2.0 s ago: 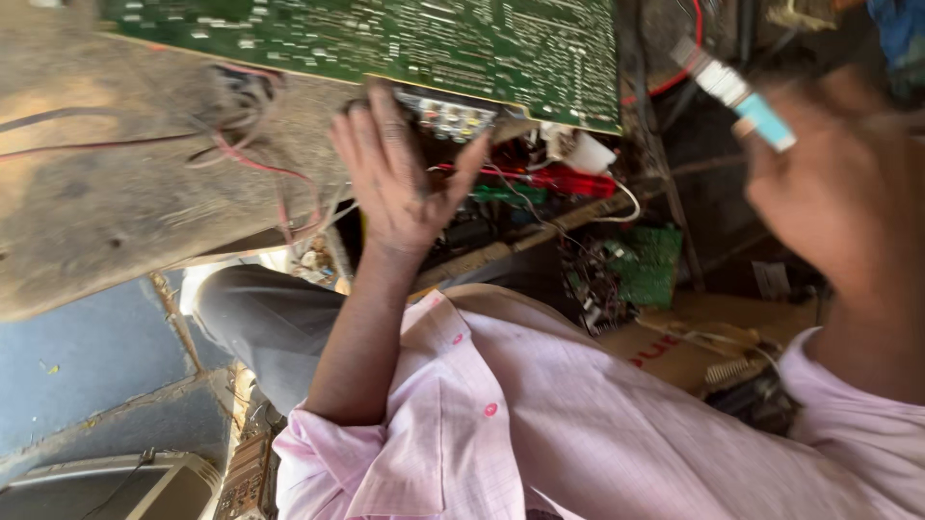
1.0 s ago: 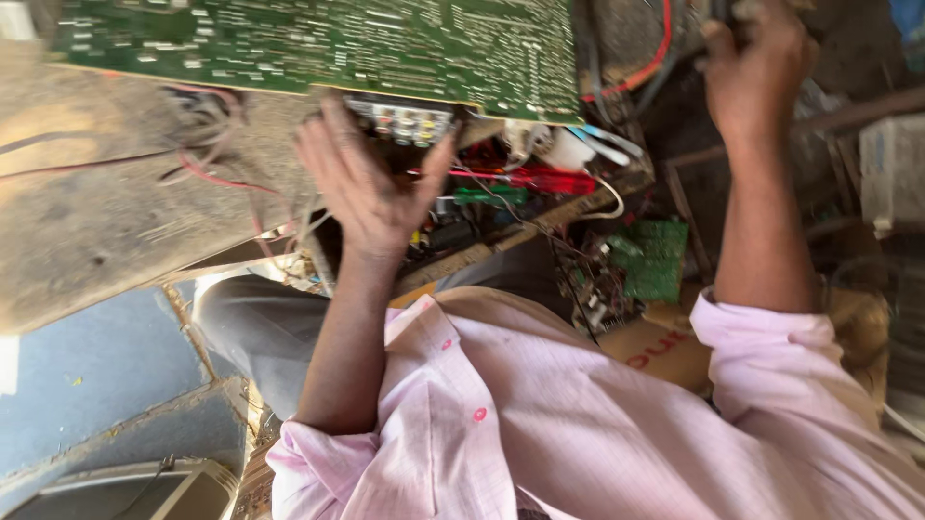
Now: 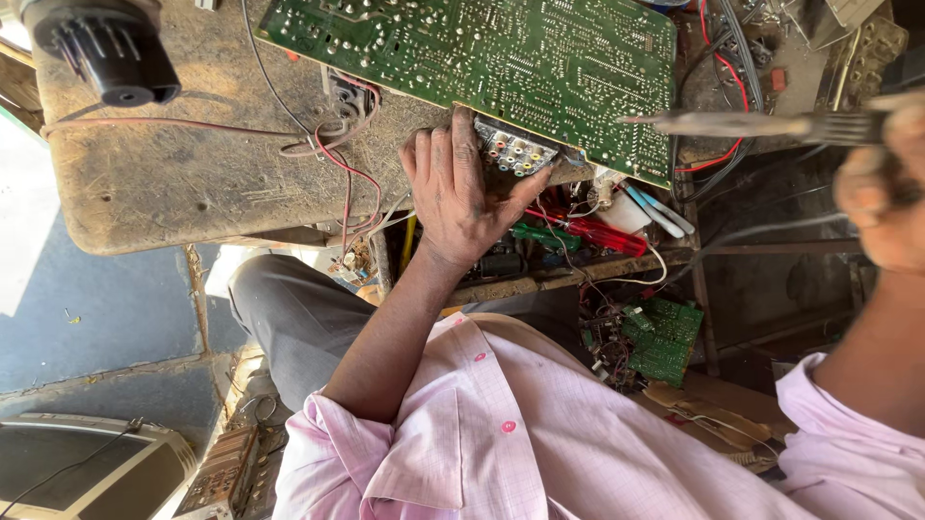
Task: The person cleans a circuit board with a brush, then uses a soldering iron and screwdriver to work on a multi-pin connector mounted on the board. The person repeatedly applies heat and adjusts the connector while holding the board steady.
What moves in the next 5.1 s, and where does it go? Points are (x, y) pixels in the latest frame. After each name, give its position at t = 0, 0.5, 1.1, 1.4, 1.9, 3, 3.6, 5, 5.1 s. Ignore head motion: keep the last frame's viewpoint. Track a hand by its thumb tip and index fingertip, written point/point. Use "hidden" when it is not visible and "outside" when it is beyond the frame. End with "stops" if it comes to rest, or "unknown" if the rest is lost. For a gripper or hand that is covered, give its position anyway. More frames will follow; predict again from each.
soldering iron: (817, 127) (717, 128) (705, 128) (709, 119) (707, 125) (713, 109) (695, 172) (712, 81) (708, 75)
right hand: (886, 127)/(866, 127) (797, 104)/(783, 124) (774, 114)/(761, 119) (762, 112)/(754, 104) (758, 114)/(747, 111) (764, 85)/(751, 92) (746, 177)/(737, 187) (757, 54)/(746, 46) (753, 44)/(742, 36)

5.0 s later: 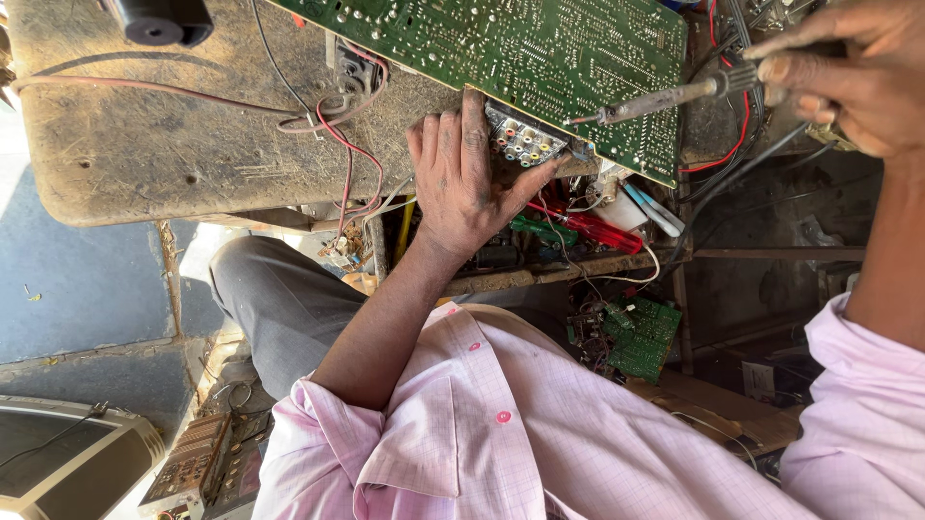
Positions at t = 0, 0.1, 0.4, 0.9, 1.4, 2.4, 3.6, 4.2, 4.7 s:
soldering iron: (724, 82) (720, 76) (717, 48) (704, 25) (710, 37) (711, 104) (703, 141) stops
right hand: (771, 58)/(760, 49) (768, 47)/(757, 39) (738, 10)/(720, 19) (707, 0)/(702, 13) outside/(708, 13) (762, 81)/(758, 82) (752, 134)/(749, 126) (747, 124)/(744, 119) (746, 127)/(742, 116)

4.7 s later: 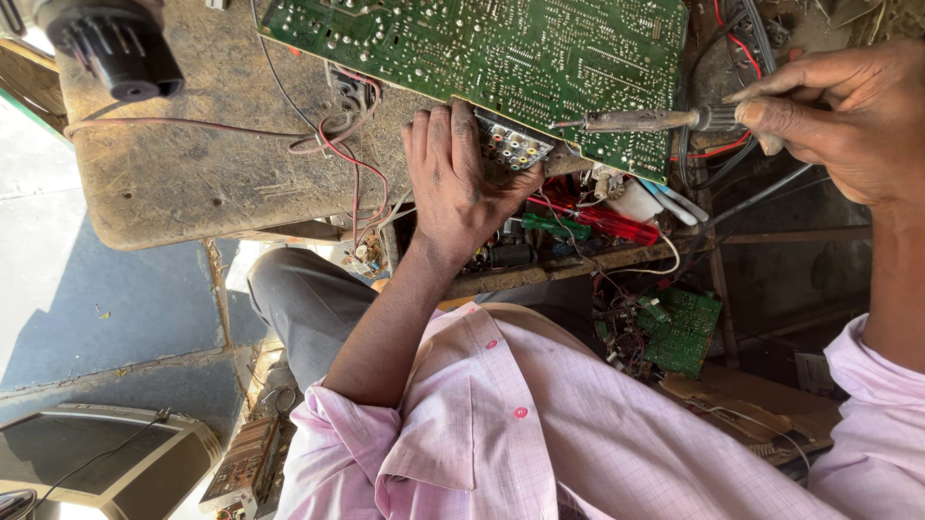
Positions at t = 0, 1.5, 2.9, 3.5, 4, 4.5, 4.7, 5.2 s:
soldering iron: (702, 118) (702, 119) (702, 124) (705, 115) (706, 97) (710, 101) (726, 96) (723, 93)
left hand: (539, 162)/(466, 94) (497, 132)/(494, 133) (485, 122)/(490, 128) (558, 173)/(460, 104) (544, 167)/(461, 99) stops
right hand: (746, 107)/(742, 96) (749, 108)/(741, 100) (755, 112)/(742, 107) (760, 101)/(753, 94) (761, 75)/(757, 79) (763, 85)/(756, 76) (801, 78)/(786, 61) (799, 81)/(786, 59)

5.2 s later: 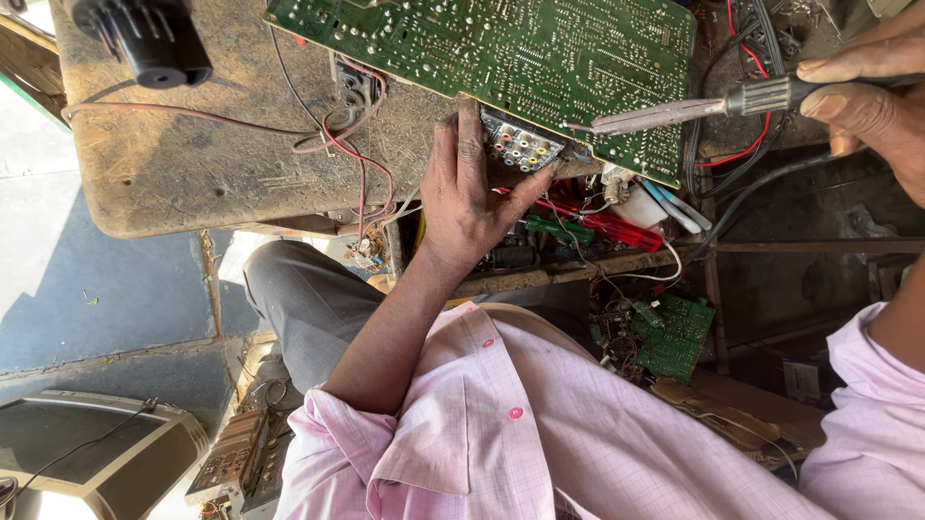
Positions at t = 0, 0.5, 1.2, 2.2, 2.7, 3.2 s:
soldering iron: (737, 101) (736, 94) (695, 106) (680, 103) (687, 95) (705, 80)
right hand: (817, 92)/(804, 70) (811, 86)/(790, 60) (743, 122)/(739, 86) (719, 133)/(710, 73) (742, 100)/(732, 70) (769, 79)/(745, 69)

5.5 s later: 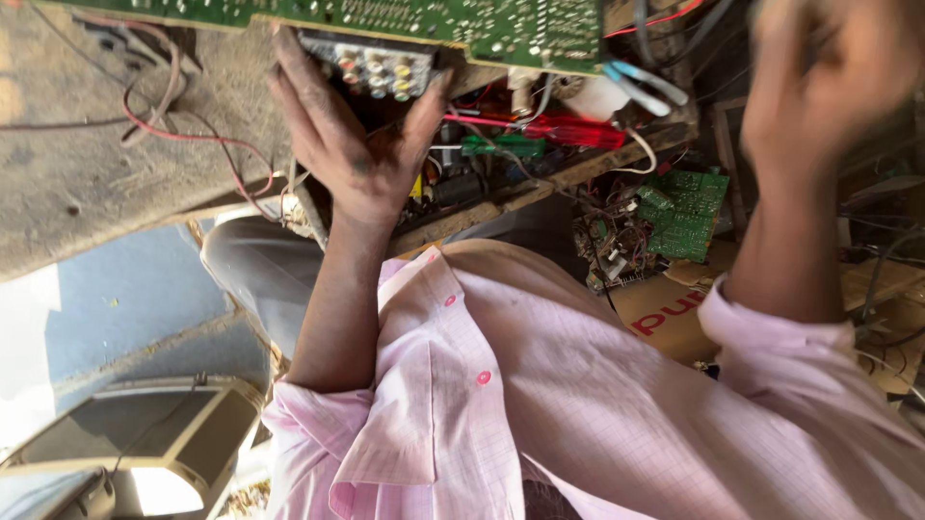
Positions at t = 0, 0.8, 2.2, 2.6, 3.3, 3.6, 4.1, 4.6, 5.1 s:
green-handled screwdriver: (480, 146) (476, 144) outside outside outside outside outside outside outside
left hand: (440, 85)/(288, 46) (440, 88)/(286, 42) (426, 93)/(278, 49) (427, 88)/(281, 41) (439, 83)/(283, 36) (443, 76)/(280, 24) (440, 75)/(272, 16) (439, 76)/(268, 14) (433, 82)/(270, 28)

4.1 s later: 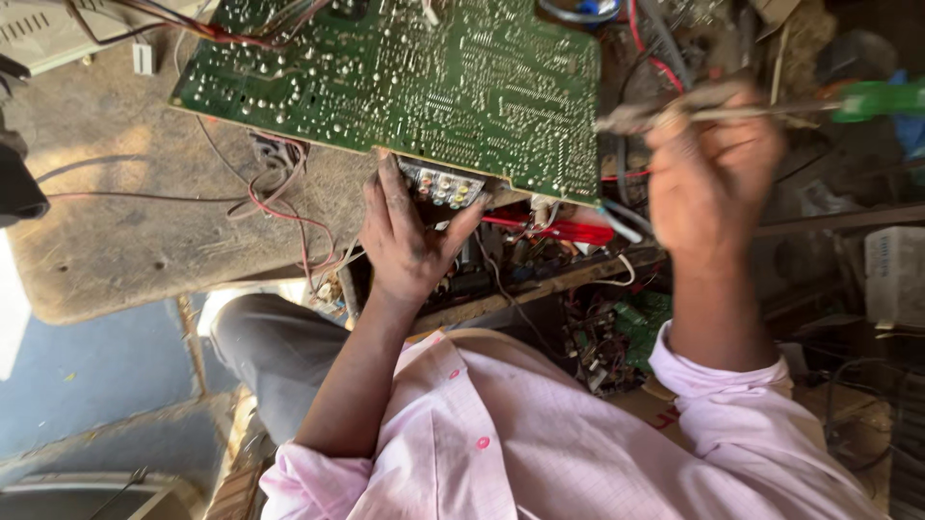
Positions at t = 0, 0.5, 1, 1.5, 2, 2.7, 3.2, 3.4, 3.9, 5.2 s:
green-handled screwdriver: (841, 103) (789, 99) (721, 83) (681, 89) (781, 98) (742, 119) (703, 118) (708, 103) (701, 151) (701, 146)
right hand: (668, 115)/(682, 116) (600, 103)/(616, 100) (609, 79)/(631, 68) (601, 89)/(619, 72) (647, 65)/(664, 62) (567, 142)/(589, 135) (527, 151)/(549, 144) (535, 143)/(554, 141) (524, 156)/(548, 147) (535, 156)/(557, 147)

